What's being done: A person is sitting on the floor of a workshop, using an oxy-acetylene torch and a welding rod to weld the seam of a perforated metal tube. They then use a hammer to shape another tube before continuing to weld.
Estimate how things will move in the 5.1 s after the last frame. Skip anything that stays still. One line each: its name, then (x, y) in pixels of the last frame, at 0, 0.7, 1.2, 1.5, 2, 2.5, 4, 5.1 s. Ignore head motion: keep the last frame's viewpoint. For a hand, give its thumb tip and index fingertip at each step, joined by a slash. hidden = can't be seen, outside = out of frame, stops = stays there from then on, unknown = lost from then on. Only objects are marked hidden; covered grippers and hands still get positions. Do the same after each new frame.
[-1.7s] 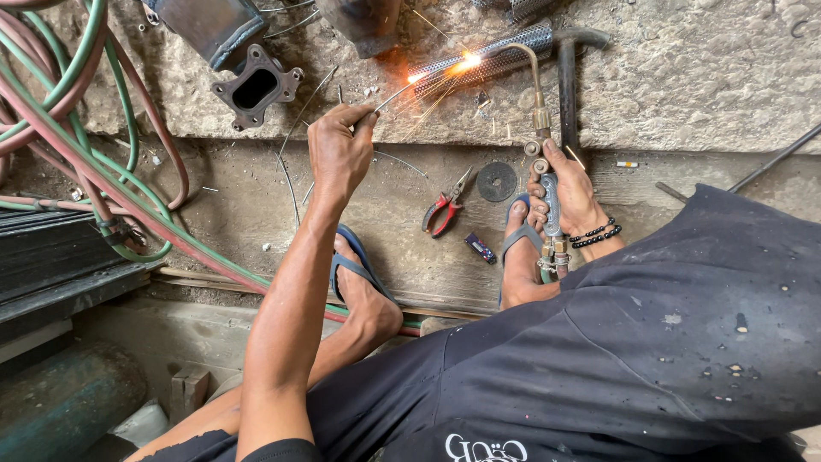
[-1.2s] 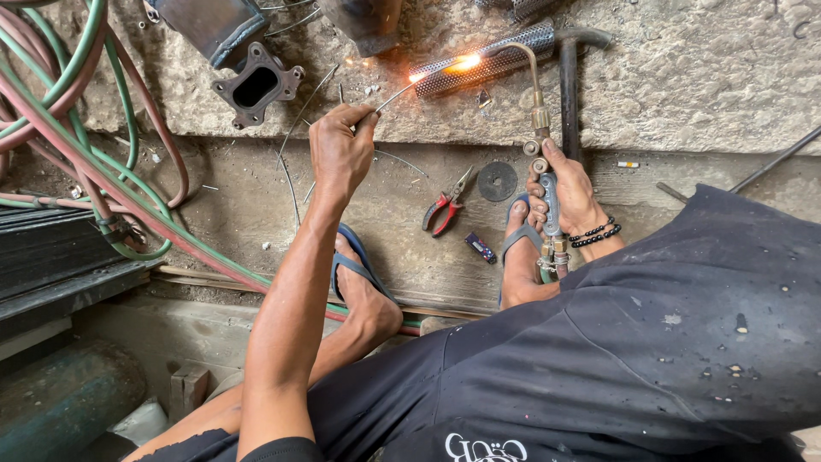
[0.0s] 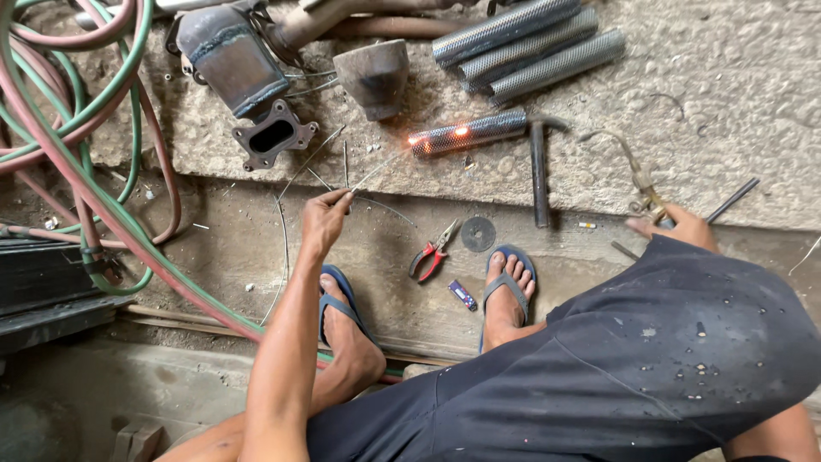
thin welding rod: (375, 171) (403, 175) (405, 173) (427, 170) (422, 106) (412, 112) (423, 183) (423, 183)
metal hammer: (540, 160) (540, 160) (553, 162) (585, 175) (611, 104) (616, 20) (572, 173) (572, 173)
perforated metal tube: (468, 133) (468, 133) (468, 133) (520, 136) (540, 50) outside outside outside
left hand: (353, 203)/(353, 199) (387, 205)/(391, 195) (392, 208)/(397, 200) (404, 209)/(411, 202) (398, 166)/(405, 154) (392, 173)/(399, 162) outside outside
right hand: (635, 225)/(656, 211) (671, 252)/(666, 254) (550, 206)/(550, 216) (572, 216)/(568, 228) (593, 151)/(586, 166) (596, 70)/(592, 84) (697, 262)/(664, 222) (558, 142)/(569, 139)

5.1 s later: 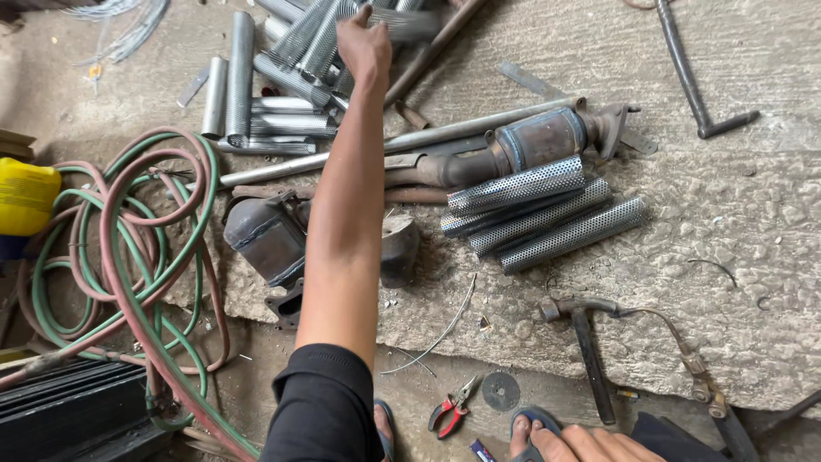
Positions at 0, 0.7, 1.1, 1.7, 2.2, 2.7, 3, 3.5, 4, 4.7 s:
perforated metal tube: (398, 26) (321, 375) outside (403, 326) (368, 446) (328, 363) (292, 371) outside outside outside
left hand: (382, 41)/(371, 18) (190, 333)/(162, 351) (180, 404)/(169, 349) (285, 327)/(303, 311) (255, 394)/(279, 325) (201, 299)/(221, 268) (179, 398)/(175, 366) outside outside outside
right hand: (526, 439)/(536, 439) outside outside/(421, 444) (590, 368)/(588, 357) (503, 423)/(501, 402) (501, 450)/(472, 428) (484, 401)/(491, 380) outside outside outside

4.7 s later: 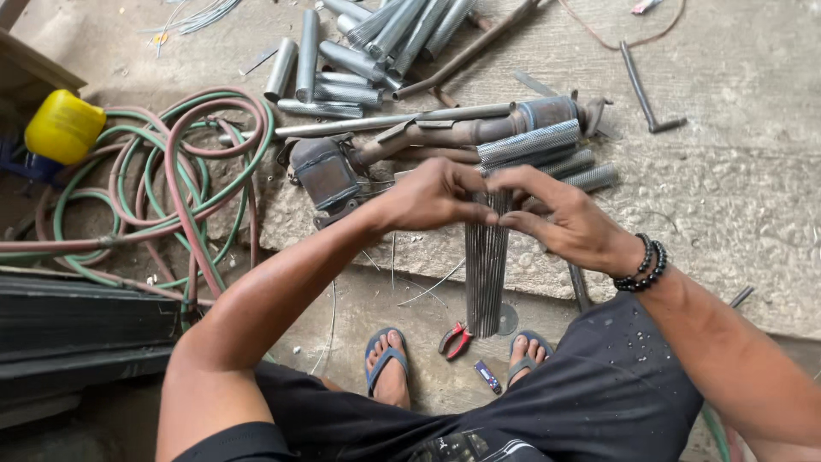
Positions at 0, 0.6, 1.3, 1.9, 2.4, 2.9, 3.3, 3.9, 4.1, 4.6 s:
metal hammer: (579, 285) (579, 285) (604, 266) (600, 254) (590, 235) (587, 232) (580, 232) (590, 233) (581, 230) (616, 233)
perforated metal tube: (485, 257) (481, 218) (515, 247) (542, 245) stops
left hand: (495, 229)/(488, 228) (433, 205)/(433, 209) (473, 260)/(474, 267) (513, 276)/(508, 241) (500, 266)/(515, 241) (507, 267)/(513, 239) (507, 265)/(516, 239) (518, 271)/(514, 239) (507, 267)/(515, 239) (497, 272)/(504, 242)
right hand: (506, 220)/(484, 191) (605, 262)/(605, 258) (601, 318)/(612, 306) (591, 303)/(602, 308) (583, 281)/(594, 289) (582, 274)/(594, 283) (576, 270)/(589, 285) (583, 272)/(585, 277) (577, 271)/(589, 285) (608, 276)/(622, 293)

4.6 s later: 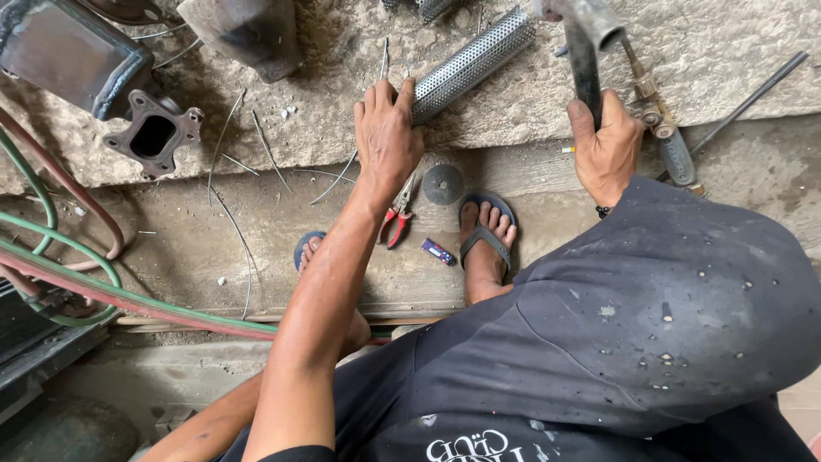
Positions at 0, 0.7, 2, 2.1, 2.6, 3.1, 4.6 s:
metal hammer: (585, 62) (564, 91) (603, 80) (551, 91) (573, 67) (544, 97) (567, 67)
perforated metal tube: (462, 72) (459, 93) (463, 86) (465, 78) (453, 91) (444, 99) (440, 93)
left hand: (409, 138)/(408, 84) (432, 167)/(414, 116) (474, 117)/(446, 78) (476, 116)/(441, 77) (456, 128)/(433, 85) (430, 149)/(416, 98) (435, 133)/(421, 88)
right hand: (575, 115)/(596, 133) (566, 140)/(582, 160) (587, 127)/(604, 139) (561, 134)/(588, 145) (573, 124)/(593, 134) (549, 146)/(567, 147) (564, 113)/(587, 116)

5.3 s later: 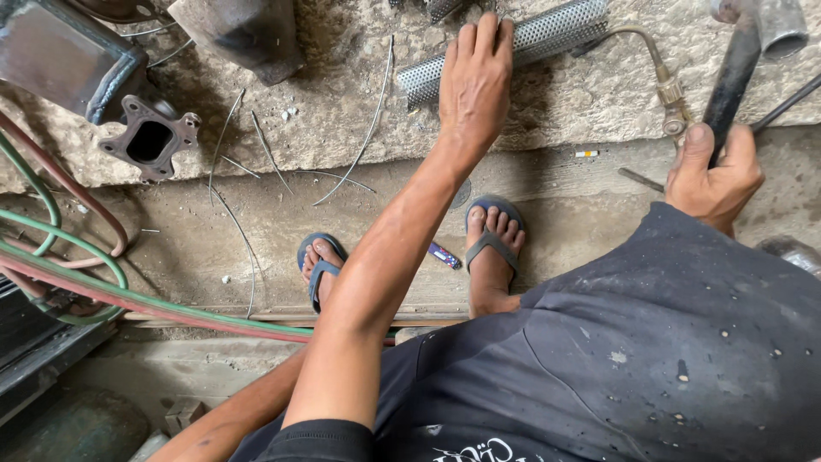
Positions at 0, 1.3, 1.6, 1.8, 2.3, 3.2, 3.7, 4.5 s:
oxy-acetylene welding torch: (671, 103) (671, 103) (671, 103) (671, 103) (671, 103) (575, 286) outside (437, 262)
metal hammer: (735, 71) (710, 67) (709, 66) (726, 54) outside (765, 3) stops
perforated metal tube: (507, 49) hidden hidden outside outside stops
small blue lighter: (444, 254) (444, 254) (444, 254) (444, 254) (444, 254) (427, 220) (413, 191) (386, 71)
right hand: (702, 133)/(697, 158) (683, 123)/(677, 160) (683, 121)/(673, 156) (703, 115)/(690, 138) (750, 62)/(788, 40) (650, 205)/(656, 174) (643, 289)/(616, 259) (505, 157)/(497, 147)

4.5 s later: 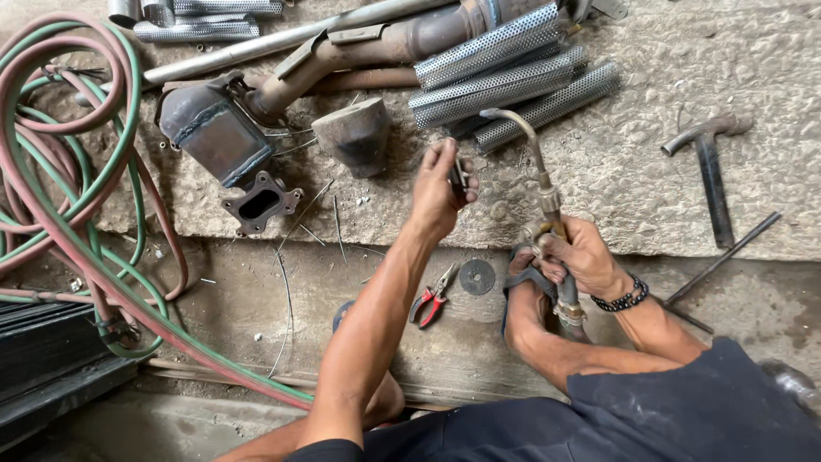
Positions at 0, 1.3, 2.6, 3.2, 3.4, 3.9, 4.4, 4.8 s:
oxy-acetylene welding torch: (553, 218) (535, 226) (590, 217) (593, 214) (599, 205) (610, 196) (655, 175) (611, 164)
thin welding rod: (418, 226) (418, 226) (418, 226) (418, 226) (418, 226) (428, 208) (429, 198) (414, 160)
small blue lighter: (458, 180) (478, 159) (538, 239) stops
left hand: (450, 148)/(455, 155) (458, 136)/(491, 157) (536, 252)/(541, 241) (548, 249)/(563, 230) (546, 254)/(552, 241) (421, 237)/(413, 234) (411, 235)/(413, 234) (402, 185)/(411, 173)
right hand: (538, 240)/(532, 234) (520, 251)/(514, 242) (575, 238)/(565, 226) (581, 235)/(572, 225) (592, 231)/(580, 223) (603, 238)/(595, 217) (630, 214)/(624, 206) (610, 169)/(582, 197)

